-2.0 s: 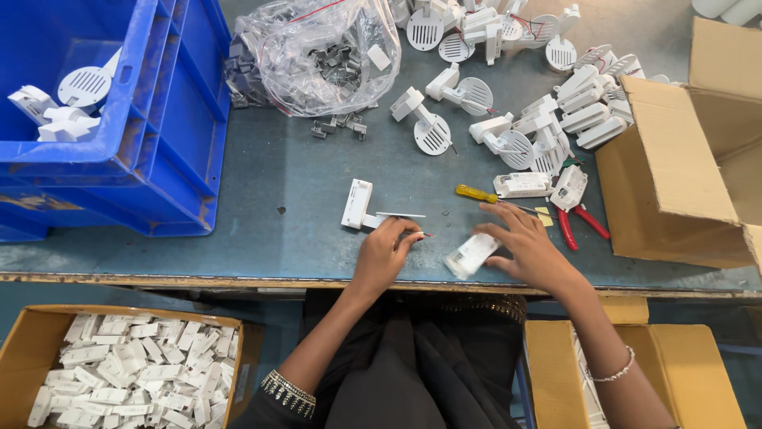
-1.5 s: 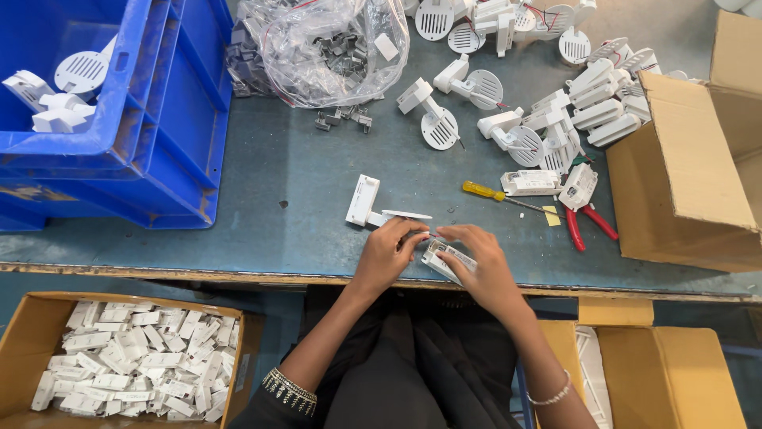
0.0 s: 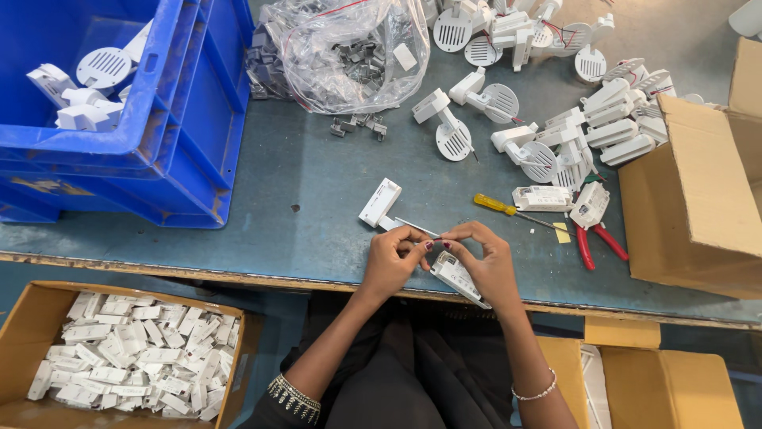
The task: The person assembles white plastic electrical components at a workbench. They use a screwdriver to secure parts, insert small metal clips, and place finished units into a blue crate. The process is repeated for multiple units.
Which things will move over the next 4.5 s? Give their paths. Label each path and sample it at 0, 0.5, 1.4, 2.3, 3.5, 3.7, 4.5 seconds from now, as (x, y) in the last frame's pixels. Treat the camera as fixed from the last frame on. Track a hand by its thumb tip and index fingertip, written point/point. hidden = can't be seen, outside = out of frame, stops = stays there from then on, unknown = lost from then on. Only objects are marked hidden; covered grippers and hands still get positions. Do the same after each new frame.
right hand: (448, 246)/(447, 238) (438, 254)/(433, 248) (450, 247)/(446, 242) (448, 252)/(440, 251) (516, 352)/(513, 319) (516, 357)/(516, 320) (488, 205)/(488, 187)

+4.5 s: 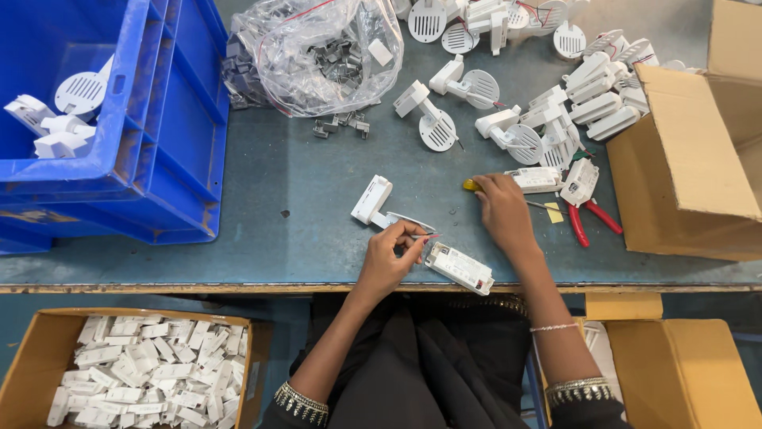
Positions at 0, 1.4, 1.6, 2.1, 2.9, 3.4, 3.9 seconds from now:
yellow-handled screwdriver: (502, 194) (536, 269) (526, 265) (511, 264) (501, 266) stops
left hand: (421, 241)/(423, 235) (423, 264)/(421, 258) (422, 265)/(421, 258) (422, 265)/(420, 257) (424, 265)/(418, 260) (427, 268)/(423, 262) (427, 265)/(425, 257)
right hand: (476, 194)/(474, 176) (592, 249)/(560, 288) (575, 245)/(548, 282) (555, 243)/(532, 283) (542, 251)/(526, 283) stops

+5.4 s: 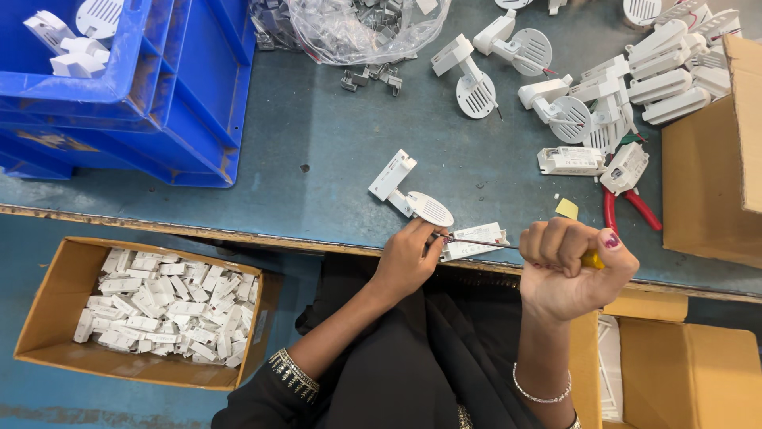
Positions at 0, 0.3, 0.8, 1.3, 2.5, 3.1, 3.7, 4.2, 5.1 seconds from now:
white fixture with round slotted plate: (404, 197) (404, 195) (403, 198) (404, 195) (401, 199) (393, 202) (382, 213) (379, 215) (379, 221)
yellow-handled screwdriver: (548, 253) (536, 251) (530, 249) (530, 249) (536, 250) (518, 249) (524, 248) (522, 246) (533, 241)
right hand: (612, 238)/(575, 273) (594, 238)/(562, 271) (580, 232)/(552, 267) (579, 234)/(554, 268) (591, 235)/(562, 268) (559, 242)/(543, 272) (572, 238)/(548, 268) (573, 236)/(548, 268) (584, 222)/(559, 255)

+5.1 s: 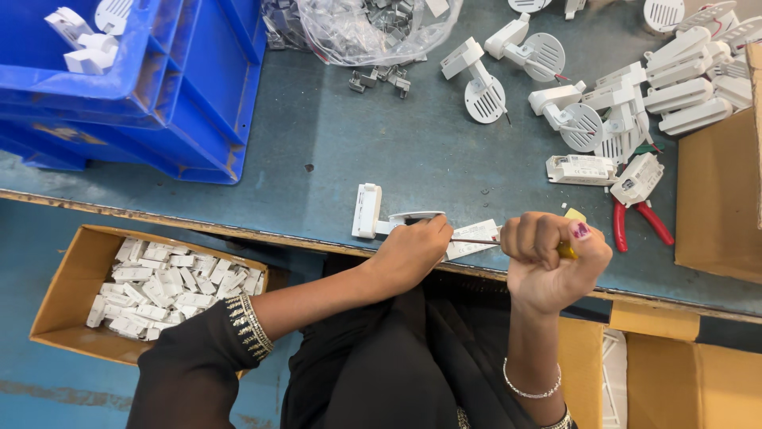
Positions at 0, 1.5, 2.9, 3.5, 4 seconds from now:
white fixture with round slotted plate: (382, 222) (405, 195) stops
white rectangular driver module: (470, 240) (470, 240) (470, 240) (460, 228) (460, 227)
yellow-handled screwdriver: (532, 247) (545, 218) (528, 191) stops
small grey clip: hidden hidden (487, 215) (459, 226) (460, 227)
left hand: (435, 247)/(438, 239) (352, 119)/(354, 104) (441, 243)/(444, 248) (433, 227)/(449, 204) (436, 226)/(449, 207)
right hand: (584, 229)/(559, 262) (500, 206)/(505, 186) (487, 230)/(489, 202) (449, 237)/(460, 214) (458, 237)/(459, 215)

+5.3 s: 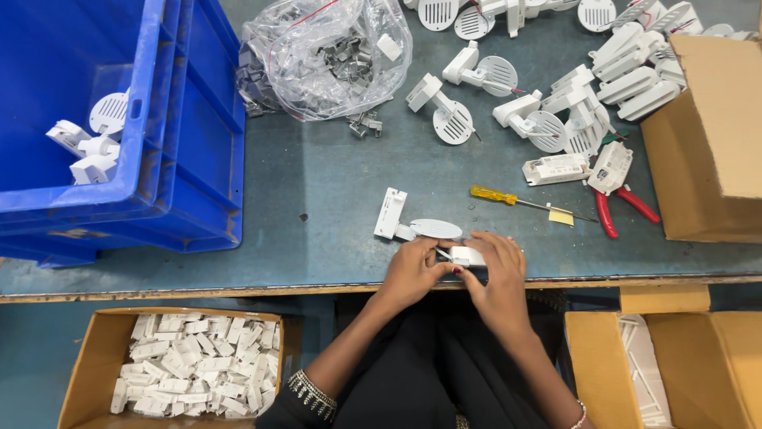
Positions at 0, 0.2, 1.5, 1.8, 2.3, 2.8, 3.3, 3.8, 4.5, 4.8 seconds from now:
white fixture with round slotted plate: (405, 225) (405, 224) (405, 224) (406, 232) (188, 120) (40, 156) (32, 199) stops
white rectangular driver module: (476, 256) (476, 256) (477, 252) (483, 254) outside (95, 110) (100, 148) stops
white fixture with round slotted plate: (442, 106) (442, 106) (442, 106) (442, 106) (442, 106) (442, 106) (442, 106) (426, 124) (381, 200) (379, 201)
white rectangular driver module: (556, 169) (556, 169) (556, 169) (556, 169) (556, 169) (556, 169) (556, 169) (556, 169) (541, 172) (533, 194)
left hand: (455, 268)/(452, 245) (455, 266)/(451, 245) (454, 258)/(454, 241) (465, 261)/(458, 239) (178, 33)/(200, 46) (83, 106)/(74, 129) (388, 138)/(394, 121) (449, 149)/(446, 145) (426, 217)/(420, 211) (426, 221)/(421, 213)
right hand: (459, 270)/(466, 246) (456, 266)/(463, 245) (467, 261)/(466, 243) (497, 247)/(495, 233) (515, 227)/(509, 221) (502, 227)/(498, 220) (501, 228)/(497, 222) (507, 228)/(501, 223) (548, 186)/(543, 155) (537, 214)/(539, 180)

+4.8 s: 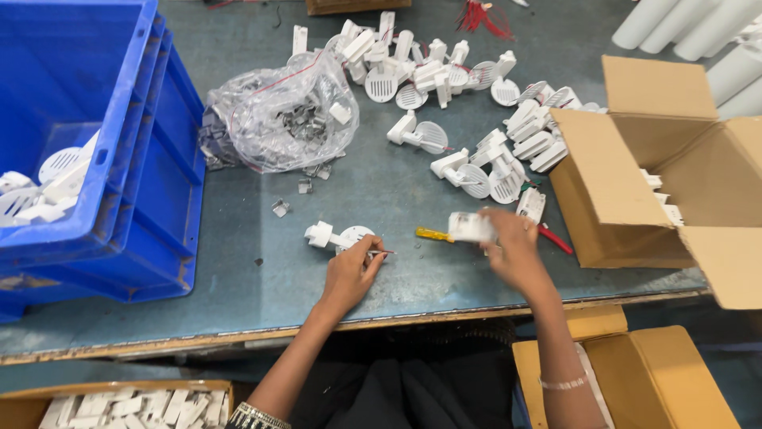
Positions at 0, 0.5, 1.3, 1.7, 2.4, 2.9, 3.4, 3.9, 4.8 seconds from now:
yellow-handled screwdriver: (451, 238) (451, 238) (469, 270) (441, 277) (417, 288) (415, 295) (418, 294) (429, 289) (554, 281)
white fixture with round slotted plate: (339, 240) (344, 242) (361, 258) (363, 254) (356, 234) (375, 241) (398, 235) (401, 239) (399, 253)
white rectangular driver module: (474, 228) (432, 283) stops
left hand: (384, 257)/(379, 250) (382, 261)/(383, 253) (406, 273)/(402, 266) (395, 279)/(383, 258) (351, 245)/(346, 242) (370, 256)/(351, 244) (385, 282)/(395, 269) (392, 277)/(400, 271) (401, 294)/(400, 286)
right hand: (482, 248)/(481, 218) (444, 250)/(446, 228) (451, 266)/(446, 266) (419, 274)/(415, 270) (395, 283)/(393, 286) (393, 293)/(392, 298) (398, 289)/(397, 293) (410, 285)/(406, 285) (621, 269)/(551, 304)

